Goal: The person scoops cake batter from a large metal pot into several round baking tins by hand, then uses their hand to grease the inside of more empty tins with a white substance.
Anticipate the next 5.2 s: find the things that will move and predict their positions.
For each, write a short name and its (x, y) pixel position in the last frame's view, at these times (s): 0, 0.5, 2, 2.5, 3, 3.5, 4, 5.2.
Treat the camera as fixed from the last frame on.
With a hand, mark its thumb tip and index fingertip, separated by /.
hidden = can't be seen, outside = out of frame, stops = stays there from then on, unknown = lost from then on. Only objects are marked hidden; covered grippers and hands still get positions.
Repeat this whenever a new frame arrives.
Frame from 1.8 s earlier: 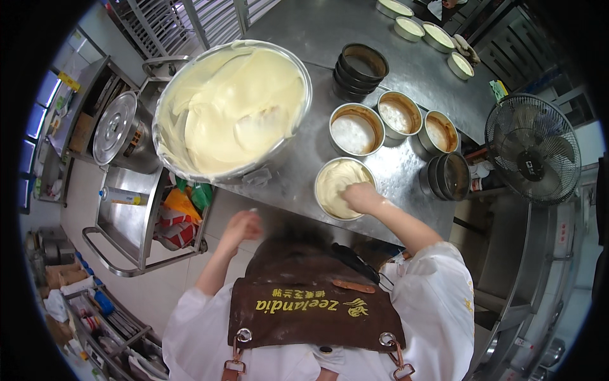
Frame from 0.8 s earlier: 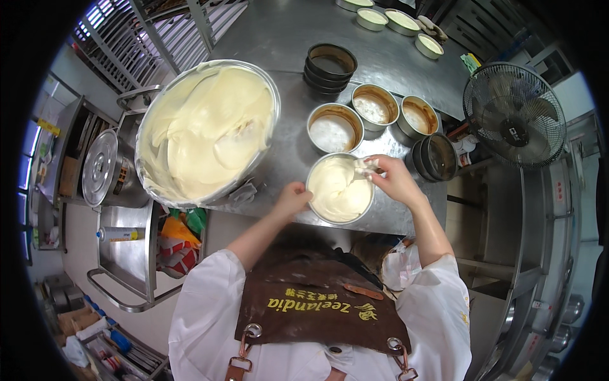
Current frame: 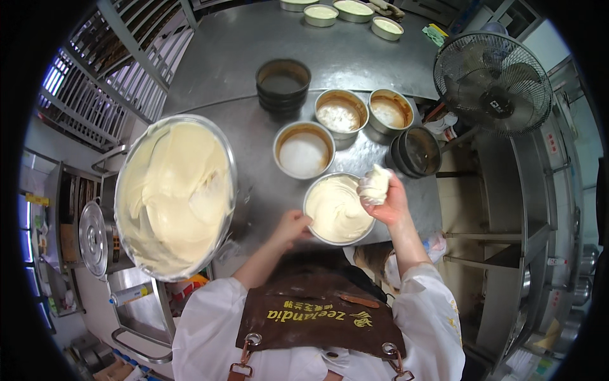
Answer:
large metal pot of batter: (177, 198) (177, 198) (177, 198) (174, 197) (198, 198) (214, 190) (219, 184) (221, 181)
plastic dough scraper: (374, 186) (467, 154) (193, 192) (166, 183) (228, 186) (251, 192) (226, 213) (232, 199)
round metal baking tin: (340, 209) (358, 70) (341, 45) stops
left hand: (311, 218)/(314, 217) (338, 84)/(339, 85) (216, 259)/(224, 260) (145, 244)/(141, 236) (142, 209)/(136, 207) (150, 179)/(145, 176) (152, 166)/(150, 159) (154, 161)/(152, 157)
right hand: (384, 168)/(378, 174) (480, 148)/(471, 145) (201, 190)/(196, 183) (171, 186)/(169, 186) (226, 171)/(222, 179) (259, 176)/(250, 191) (234, 204)/(228, 214) (249, 173)/(232, 184)

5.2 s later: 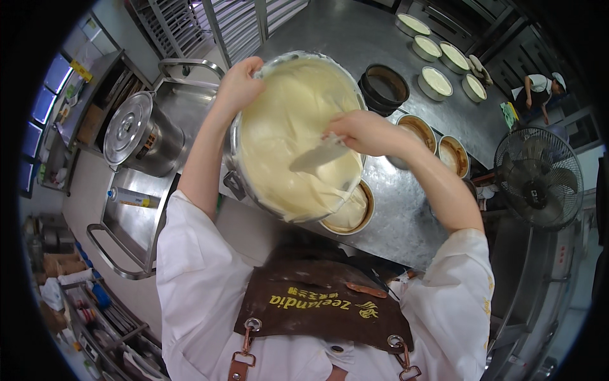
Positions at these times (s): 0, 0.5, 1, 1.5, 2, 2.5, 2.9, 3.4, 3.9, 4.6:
large metal pot of batter: (299, 137) (301, 137) (302, 137) (299, 135) (281, 122) (252, 120) stops
plastic dough scraper: (318, 155) (323, 190) (353, 201) (367, 120) (343, 179) (337, 180) (347, 193) (332, 203) (347, 208) (362, 191)
left hand: (258, 83)/(257, 79) (261, 83)/(263, 75) (261, 81)/(260, 75) (256, 82)/(258, 76) (217, 92)/(218, 84) (184, 144)/(180, 137) (186, 158)/(184, 159) (222, 213)/(229, 217) (250, 210)/(254, 214) (317, 208)/(312, 210)
right hand: (346, 142)/(326, 143) (339, 175)/(323, 181) (377, 184)/(360, 182) (364, 126)/(367, 118) (348, 175)/(340, 171) (338, 187)/(327, 183) (349, 207)/(344, 204) (342, 210)/(341, 207) (350, 209)/(351, 209) (368, 195)/(364, 187)

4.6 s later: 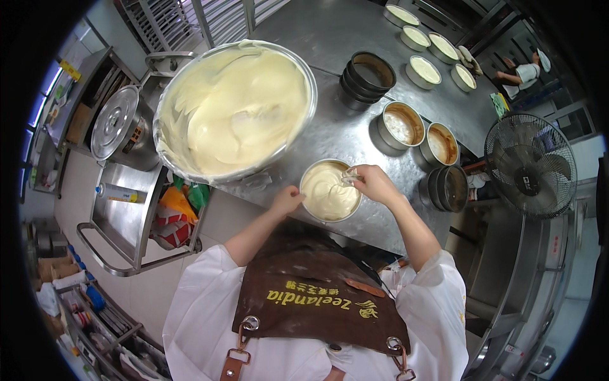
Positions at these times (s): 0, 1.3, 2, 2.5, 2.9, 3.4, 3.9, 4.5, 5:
plastic dough scraper: (349, 177) (260, 155) (334, 174) (353, 173) (328, 95) (299, 140) (338, 122) (330, 180) (326, 195)
left hand: (304, 196)/(299, 199) (229, 201)/(232, 198) (254, 209)/(257, 207) (264, 209)/(267, 208) (254, 203)/(262, 201) (269, 177)/(284, 162) (259, 177)/(280, 163) (268, 209)/(282, 200) (283, 202)/(287, 202)
right hand: (356, 181)/(351, 173) (257, 157)/(254, 157) (335, 171)/(328, 165) (359, 160)/(349, 159) (333, 71)/(310, 73) (304, 149)/(298, 144) (346, 104)/(322, 108) (333, 194)/(329, 189) (335, 204)/(333, 199)

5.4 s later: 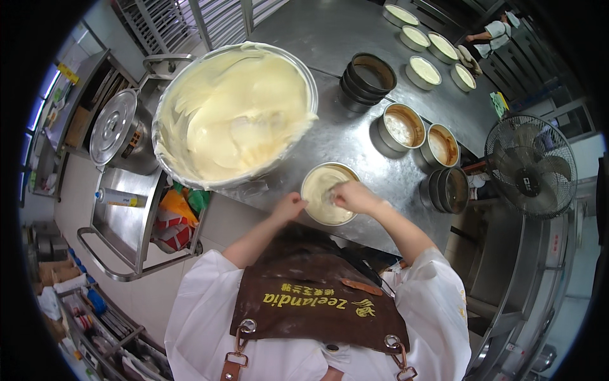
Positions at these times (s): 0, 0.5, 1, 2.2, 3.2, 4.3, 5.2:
large metal pot of batter: (235, 116) (235, 116) (235, 116) (235, 116) (235, 116) (254, 124) (286, 123)
plastic dough scraper: (330, 195) (366, 185) (367, 186) (482, 217) (320, 91) (279, 128) (274, 126)
round metal baking tin: (331, 194) (346, 191) (344, 191) (455, 92) stops
round metal baking tin: (402, 127) (402, 127) (402, 127) (402, 127) (336, 183) stops
left hand: (305, 202)/(302, 205) (315, 194)/(310, 197) (319, 194)/(318, 196) (447, 104)/(441, 105) (298, 199)/(299, 190) (192, 118)/(187, 112) (236, 80)/(233, 73)
right hand: (338, 201)/(337, 198) (364, 189)/(365, 186) (379, 174)/(372, 176) (490, 216)/(486, 220) (320, 93)/(310, 90) (283, 124)/(275, 125) (285, 129)/(270, 136)

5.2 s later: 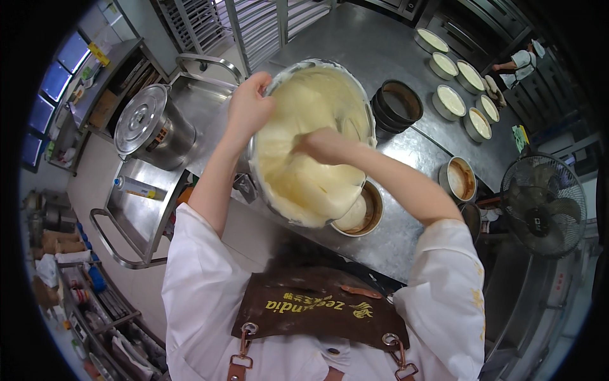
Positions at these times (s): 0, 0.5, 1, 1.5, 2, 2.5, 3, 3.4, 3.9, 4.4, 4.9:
large metal pot of batter: (312, 145) (311, 144) (310, 143) (314, 139) (317, 138) (310, 135) (284, 122) (266, 120) stops
plastic dough scraper: (300, 147) (340, 183) (342, 190) (322, 161) (352, 198) (339, 146) (355, 171) (288, 193) (350, 206) (360, 196) (340, 202)
left hand: (268, 98)/(266, 91) (271, 98)/(272, 88) (272, 94)/(274, 86) (281, 86)/(283, 76) (285, 84)/(283, 78) (276, 82)/(275, 76) (218, 95)/(218, 88) (198, 138)/(193, 132) (213, 164)/(209, 164) (261, 223)/(267, 225) (319, 213)/(318, 217)
right hand: (311, 151)/(295, 156) (355, 169)/(342, 172) (355, 177)/(342, 181) (343, 152)/(326, 151) (377, 189)/(359, 192) (347, 152)/(341, 140) (355, 161)/(347, 158) (296, 189)/(282, 191) (361, 221)/(353, 215) (362, 202)/(361, 201) (347, 211)/(348, 210)

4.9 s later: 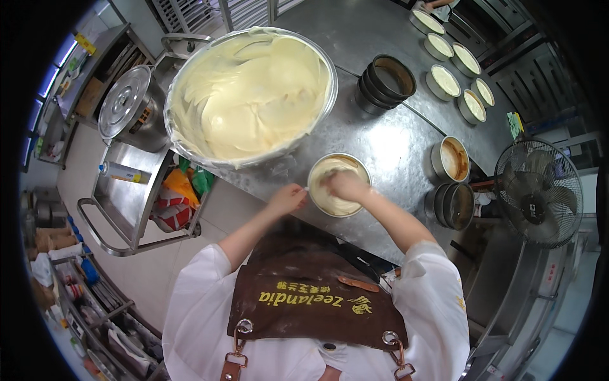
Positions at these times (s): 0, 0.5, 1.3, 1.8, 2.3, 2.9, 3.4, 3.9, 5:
large metal pot of batter: (250, 98) (250, 98) (250, 98) (250, 98) (250, 98) (250, 98) (250, 98) (250, 98) (275, 114)
plastic dough scraper: (328, 179) (350, 187) (367, 182) (427, 185) (475, 235) (476, 231) (474, 208) (274, 95) (275, 133)
round metal baking tin: (340, 185) (339, 186) (350, 183) (380, 169) (425, 106) (446, 81) stops
round metal baking tin: (452, 159) (452, 159) (452, 159) (452, 159) (452, 159) (452, 159) (394, 159) (343, 183) (343, 183)
left hand: (306, 190)/(305, 195) (310, 192)/(307, 194) (318, 187)/(313, 187) (351, 171)/(352, 172) (415, 111)/(411, 111) (442, 125)/(430, 115) (354, 160)/(351, 147) (203, 175)/(212, 182) (211, 99)/(209, 94)
right hand: (335, 188)/(336, 187) (354, 195)/(352, 190) (372, 183)/(370, 183) (440, 177)/(434, 177) (484, 235)/(481, 227) (484, 233)/(481, 224) (484, 205)/(480, 198) (276, 100)/(271, 90) (288, 126)/(279, 130)

